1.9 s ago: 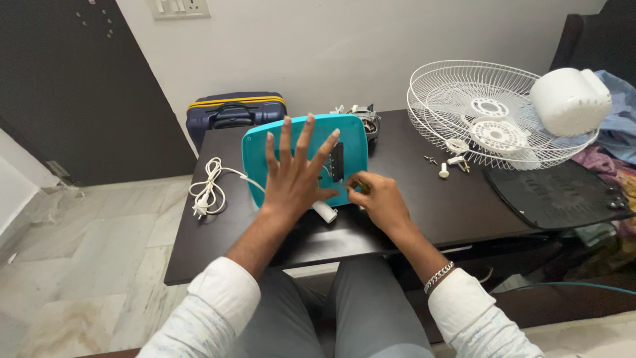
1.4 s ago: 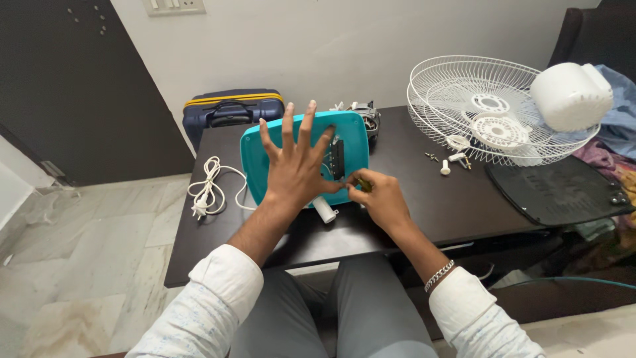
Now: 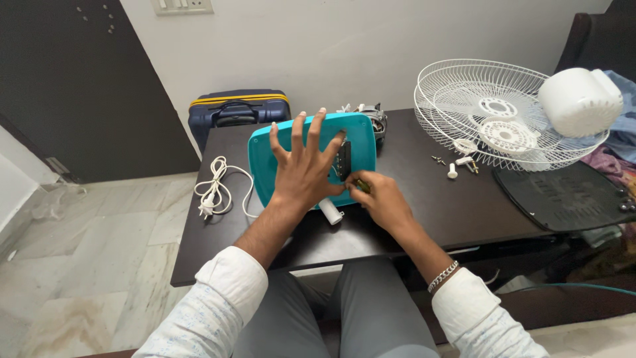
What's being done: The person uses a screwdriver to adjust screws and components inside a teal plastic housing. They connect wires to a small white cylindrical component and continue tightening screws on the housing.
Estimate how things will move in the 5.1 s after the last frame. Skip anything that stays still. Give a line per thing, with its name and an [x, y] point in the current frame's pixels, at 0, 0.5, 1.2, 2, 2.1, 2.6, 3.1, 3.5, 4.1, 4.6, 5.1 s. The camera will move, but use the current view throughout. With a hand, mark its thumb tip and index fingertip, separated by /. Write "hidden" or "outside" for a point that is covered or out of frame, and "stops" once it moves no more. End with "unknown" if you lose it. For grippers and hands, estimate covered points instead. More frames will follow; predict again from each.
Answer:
yellow-handled screwdriver: [362, 185] [363, 186] [365, 184] [366, 183] [366, 183] [367, 185] [366, 181] [371, 181] [378, 182] [385, 194] [380, 207]
right hand: [349, 190]/[349, 182] [350, 193]/[352, 183] [351, 188]/[350, 180] [353, 188]/[351, 183] [354, 189]/[351, 184] [350, 186]/[352, 181] [349, 184]/[358, 178] [353, 182]/[363, 177] [356, 179]/[367, 168] [382, 193]/[381, 189] [372, 207]/[377, 200]

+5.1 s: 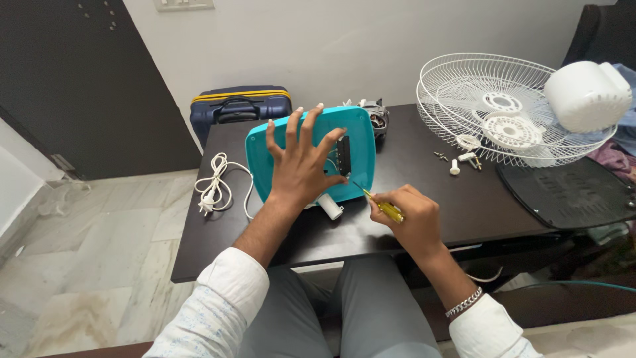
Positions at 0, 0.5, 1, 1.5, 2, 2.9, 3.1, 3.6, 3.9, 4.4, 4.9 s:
yellow-handled screwdriver: [380, 204] [375, 201] [368, 204] [367, 204] [363, 203] [360, 207] [359, 199] [361, 193] stops
left hand: [343, 185]/[343, 132] [343, 186]/[343, 132] [342, 187]/[346, 141] [348, 187]/[343, 176] [346, 184]/[345, 179] [344, 181]/[345, 178] [343, 182]/[345, 177] [345, 183]/[342, 168] [336, 174]/[339, 141] [304, 117]/[285, 113] [302, 120]/[283, 117]
right hand: [372, 204]/[377, 197] [368, 202]/[371, 194] [361, 203]/[365, 198] [358, 203]/[364, 197] [354, 201]/[361, 195] [359, 220]/[357, 210] [361, 214]/[358, 207] [358, 211]/[357, 196] [365, 207]/[362, 195] [362, 208]/[362, 195] [363, 216]/[364, 204]

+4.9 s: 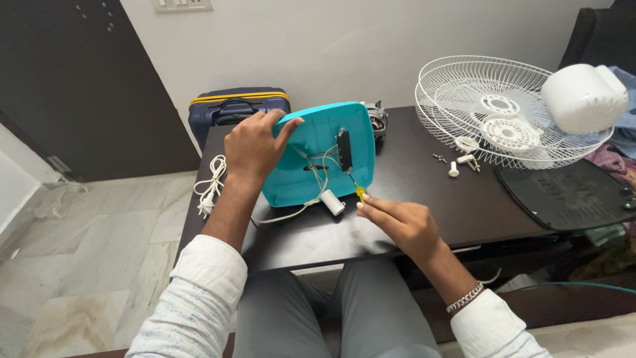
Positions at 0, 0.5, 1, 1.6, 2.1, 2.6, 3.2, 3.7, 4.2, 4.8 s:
right hand: [362, 216]/[362, 204] [367, 208]/[368, 199] [372, 211]/[358, 200] [367, 212]/[352, 202] [369, 203]/[358, 193] [369, 210]/[355, 204] [364, 207]/[360, 199] [368, 205]/[359, 199] [368, 206]/[356, 203] [362, 210]/[350, 204]

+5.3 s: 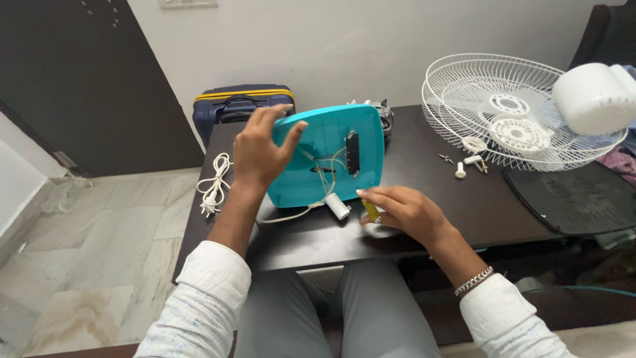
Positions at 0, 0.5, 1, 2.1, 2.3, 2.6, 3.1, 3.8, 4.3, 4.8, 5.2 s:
yellow-handled screwdriver: [369, 206] [371, 223] [378, 215] [376, 215] [375, 215] [380, 213] [378, 213] [375, 211] [368, 204] [365, 203] [361, 206]
left hand: [304, 124]/[287, 107] [257, 133]/[265, 129] [252, 134]/[260, 126] [260, 135]/[262, 128] [259, 135]/[261, 128] [260, 135]/[262, 128] [261, 135]/[262, 128] [298, 156]/[281, 140] [381, 235]/[392, 232] [372, 220]/[370, 216] [358, 228]/[367, 222]
right hand: [364, 219]/[360, 197] [357, 228]/[364, 214] [366, 214]/[374, 209] [364, 214]/[375, 209] [364, 215]/[374, 209] [368, 208]/[373, 205] [366, 207]/[371, 204] [365, 206]/[371, 203] [365, 211]/[369, 202] [380, 204]/[403, 170] [370, 209]/[374, 188]

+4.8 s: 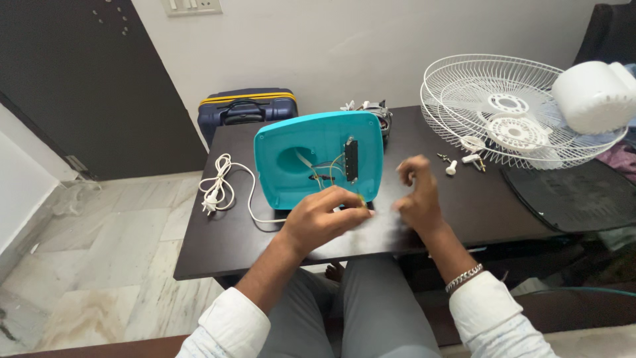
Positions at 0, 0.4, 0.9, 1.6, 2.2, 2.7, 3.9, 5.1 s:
yellow-handled screwdriver: [362, 201] [357, 203] [371, 209] [371, 210] [371, 211] [370, 211] [381, 187] [384, 189]
left hand: [368, 217]/[366, 213] [355, 225]/[364, 219] [323, 151]/[317, 121] [300, 127]/[299, 112] [300, 127]/[299, 114] [299, 128]/[299, 115] [314, 128]/[309, 118] [315, 129]/[313, 117]
right hand: [378, 203]/[401, 169] [367, 207]/[371, 186] [363, 209]/[368, 203] [364, 208]/[364, 203] [364, 208]/[365, 204] [367, 208]/[364, 203] [391, 205]/[382, 186] [385, 190]/[398, 197]

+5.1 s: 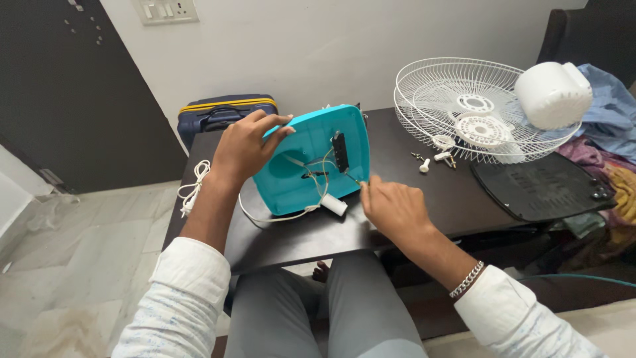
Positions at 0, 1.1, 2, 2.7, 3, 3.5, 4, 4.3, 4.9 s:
right hand: [364, 187]/[376, 193] [364, 193]/[377, 194] [357, 192]/[364, 188] [361, 197]/[366, 191] [360, 196]/[365, 189] [360, 196]/[363, 189] [362, 190]/[368, 184] [362, 176]/[369, 175] [366, 181]/[374, 182]

